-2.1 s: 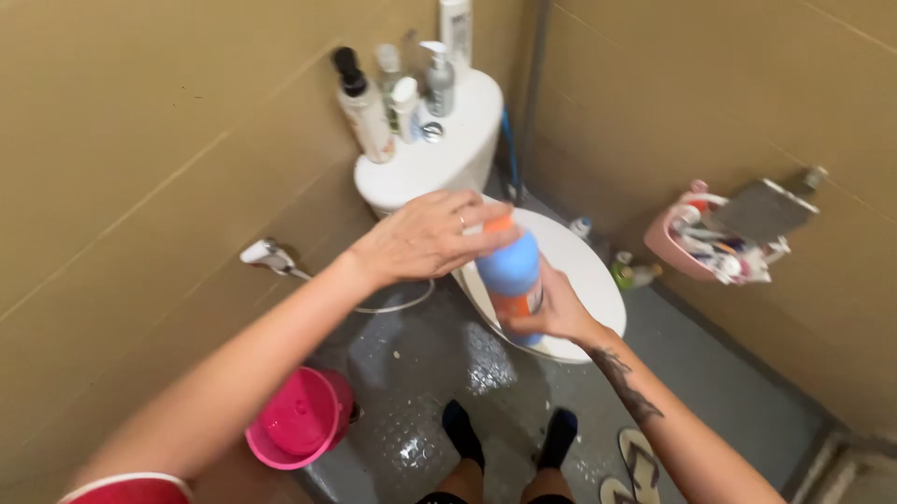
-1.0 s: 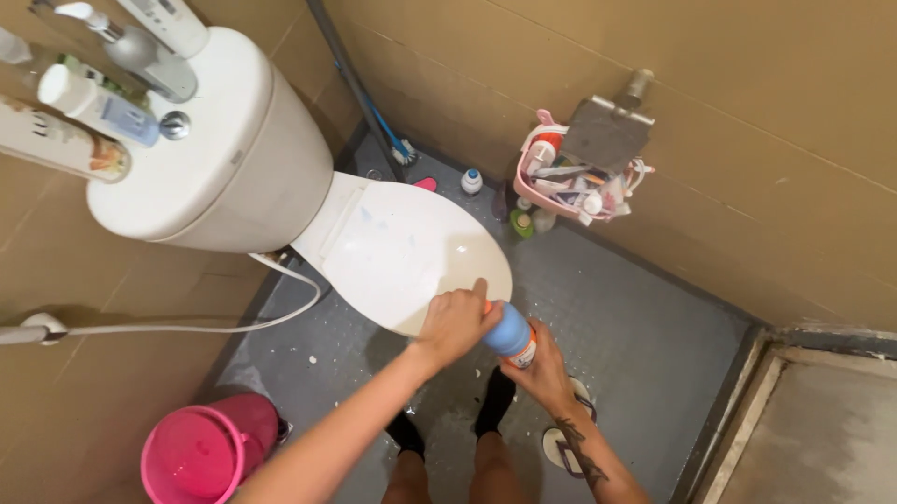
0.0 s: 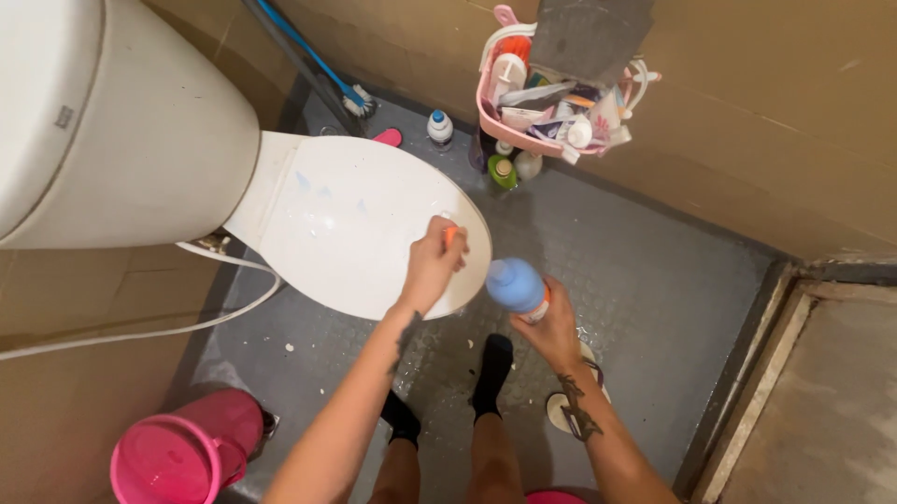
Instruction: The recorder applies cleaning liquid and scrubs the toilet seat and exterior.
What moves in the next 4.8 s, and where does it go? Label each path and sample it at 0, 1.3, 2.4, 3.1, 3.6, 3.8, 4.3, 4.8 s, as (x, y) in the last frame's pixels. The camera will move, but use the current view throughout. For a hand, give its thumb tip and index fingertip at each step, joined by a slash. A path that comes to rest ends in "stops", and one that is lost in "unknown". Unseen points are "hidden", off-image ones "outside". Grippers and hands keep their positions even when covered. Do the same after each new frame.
blue cleaner bottle with orange label: (524, 295) (570, 310) (474, 312) (387, 312) (373, 236) (359, 215) (339, 232) (345, 247)
small orange bottle cap: (450, 237) hidden outside outside (65, 354) (94, 380) (125, 391) (182, 359)
white toilet lid: (367, 227) (362, 224) (123, 153) (67, 153) (80, 154) stops
white toilet seat ring: hidden hidden (138, 159) (74, 157) stops
left hand: (466, 237)/(456, 241) (467, 286)/(484, 262) outside outside (57, 332)/(76, 330) (88, 359)/(105, 355) (117, 372)/(139, 368) (180, 344)/(191, 340)
right hand: (515, 315)/(544, 277) (545, 321)/(584, 298) (454, 334)/(488, 295) (368, 333)/(388, 288) (345, 251)/(382, 213) (328, 227)/(373, 203) (311, 246)/(348, 212) (329, 263)/(352, 219)

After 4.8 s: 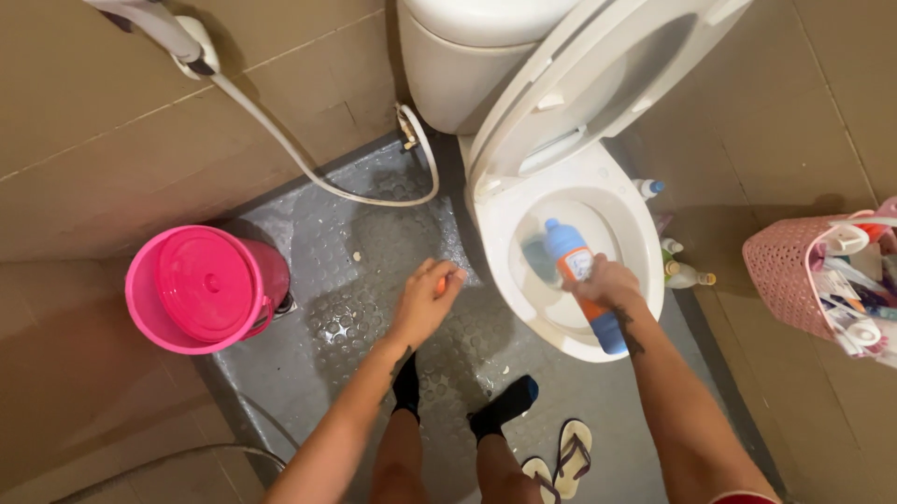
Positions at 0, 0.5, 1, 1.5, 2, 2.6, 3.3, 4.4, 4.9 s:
blue cleaner bottle with orange label: (582, 284) (589, 283) (591, 285) (574, 297) (576, 297) (585, 306) (604, 335) (586, 298) (583, 329)
small orange bottle cap: (442, 284) (497, 269) (510, 268) (503, 276) (492, 282) (498, 286) (491, 300) (484, 293) (470, 304)
left hand: (461, 274)/(458, 273) (512, 266)/(505, 267) (528, 265)/(521, 265) (518, 273)/(511, 271) (509, 280)/(502, 278) (514, 285)/(507, 284) (505, 298)/(498, 296) (503, 289)/(494, 290) (485, 302)/(479, 301)
right hand: (563, 287)/(599, 266) (569, 278)/(602, 269) (573, 274)/(600, 276) (562, 308)/(585, 288) (565, 281)/(582, 289) (608, 281)/(588, 282) (587, 344)/(608, 330) (620, 305)/(593, 287) (570, 341)/(590, 325)

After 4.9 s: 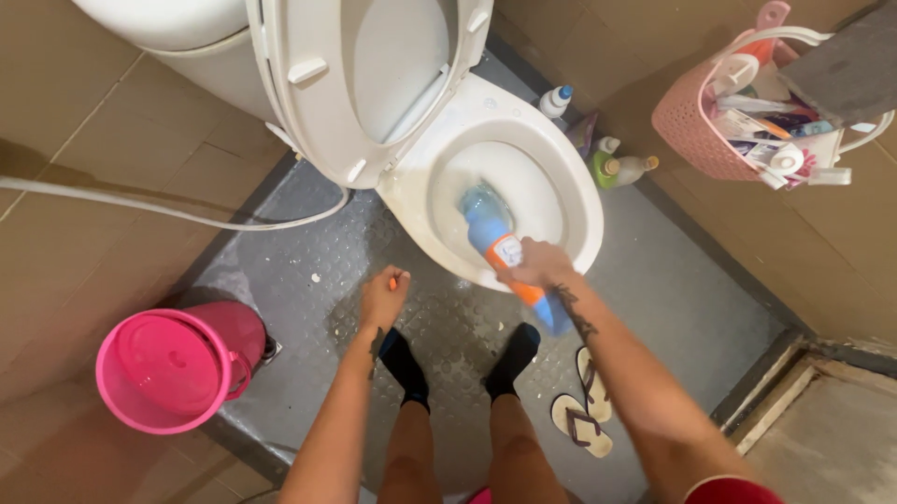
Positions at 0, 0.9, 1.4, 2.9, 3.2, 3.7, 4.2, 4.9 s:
blue cleaner bottle with orange label: (512, 262) (605, 296) (667, 286) (498, 185) (503, 223) (462, 209) (446, 204) (470, 93)
small orange bottle cap: (394, 281) (437, 278) (467, 275) (413, 250) (413, 255) (414, 246) (390, 242) (361, 201)
left hand: (406, 274)/(403, 275) (448, 271)/(442, 272) (480, 270)/(472, 269) (423, 242)/(420, 245) (423, 246)/(419, 250) (421, 237)/(419, 237) (398, 230)/(397, 230) (370, 192)/(375, 192)
right hand: (500, 278)/(520, 255) (595, 318)/(599, 295) (647, 308)/(655, 280) (483, 211)/(494, 178) (496, 244)/(506, 204) (445, 227)/(467, 184) (422, 228)/(446, 166) (420, 125)/(461, 37)

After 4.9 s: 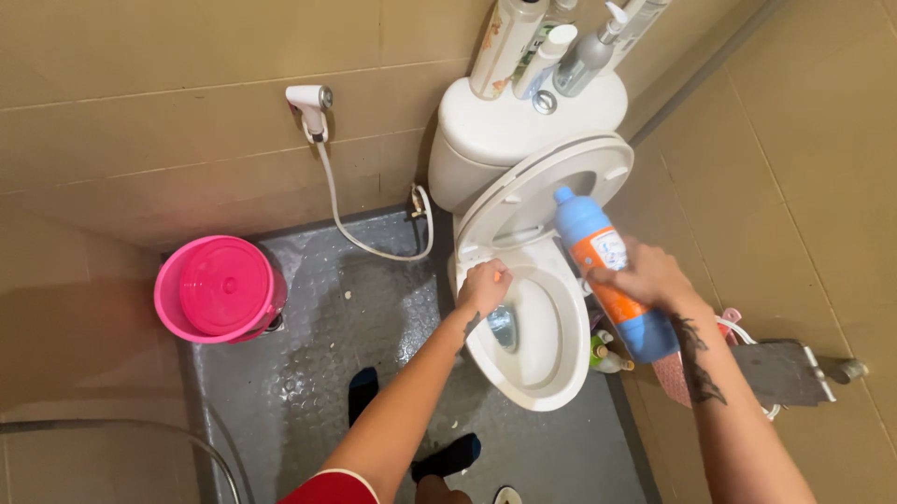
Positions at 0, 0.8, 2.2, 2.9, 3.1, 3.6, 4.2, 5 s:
blue cleaner bottle with orange label: (611, 274) (640, 259) (662, 268) (649, 274) (623, 293) (553, 300) (560, 306) (658, 261)
small orange bottle cap: (498, 276) (503, 286) (521, 288) (517, 292) (515, 293) (497, 295) (526, 198) hidden
white toilet seat ring: (547, 197) (547, 197) (547, 197) (547, 197) (547, 197) (547, 197) (583, 185) (563, 195)
left hand: (509, 275)/(506, 276) (514, 286)/(513, 288) (534, 288)/(530, 290) (530, 290)/(525, 292) (527, 293)/(522, 293) (509, 293)/(505, 292) (541, 190)/(538, 176) (571, 160)/(567, 157)
right hand: (589, 275)/(614, 248) (619, 260)/(647, 238) (644, 262)/(672, 267) (632, 267)/(658, 271) (606, 282)/(631, 286) (538, 298)/(561, 295) (548, 301)/(570, 295) (641, 250)/(644, 243)

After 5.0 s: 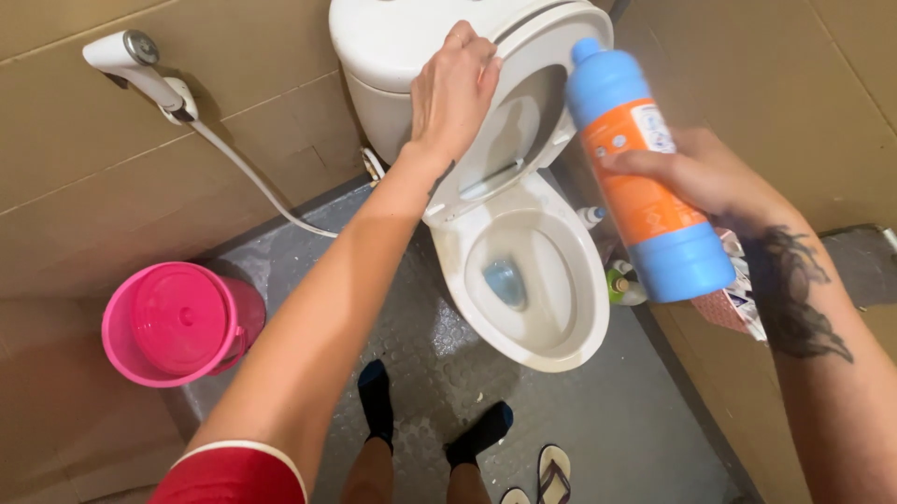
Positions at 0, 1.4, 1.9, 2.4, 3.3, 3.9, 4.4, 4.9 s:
blue cleaner bottle with orange label: (643, 175) (633, 276) (647, 319) (642, 304) (723, 388) (651, 442) (609, 446) (536, 440)
white toilet seat ring: (516, 118) (524, 125) (522, 133) (527, 146) (558, 258) (520, 266) stops
left hand: (495, 60)/(491, 58) (491, 73)/(493, 75) (503, 90)/(505, 59) (514, 121)/(518, 95) (585, 340)/(601, 335) (562, 380)/(575, 370) (530, 393)/(535, 370) (461, 418)/(449, 400)
right hand: (614, 164)/(623, 155) (607, 269)/(613, 249) (625, 311)/(631, 293) (620, 306)/(635, 275) (699, 387)/(728, 361) (632, 439)/(661, 427) (593, 440)/(620, 430) (521, 431)/(532, 420)

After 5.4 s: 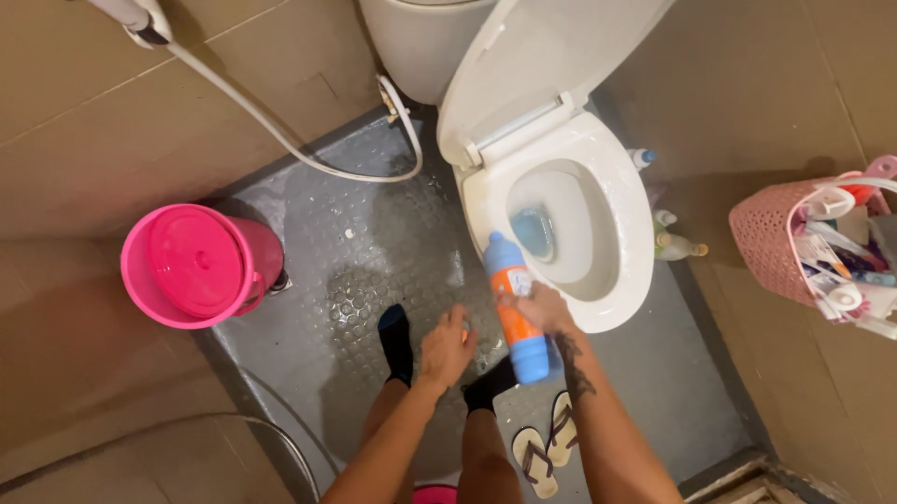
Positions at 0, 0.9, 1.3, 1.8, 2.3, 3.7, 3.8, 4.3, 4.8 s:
blue cleaner bottle with orange label: (516, 308) (621, 268) (638, 351) (617, 430) (557, 416) (541, 315) (553, 334) (697, 414) (705, 314)
small orange bottle cap: (464, 336) (519, 269) (549, 312) (550, 355) (507, 341) (473, 303) (484, 312) (558, 356) (570, 356)
left hand: (474, 331)/(462, 315) (532, 266)/(522, 256) (560, 312)/(553, 299) (561, 357)/(555, 345) (519, 339)/(511, 330) (483, 299)/(474, 293) (493, 303)/(482, 299) (564, 350)/(551, 347) (578, 350)/(564, 347)
right hand: (500, 301)/(523, 296) (611, 251)/(626, 264) (629, 336)/(643, 347) (611, 415)/(623, 417) (542, 407)/(546, 400) (521, 311)/(537, 300) (535, 335)/(551, 319) (676, 417)/(679, 391) (682, 311)/(701, 296)

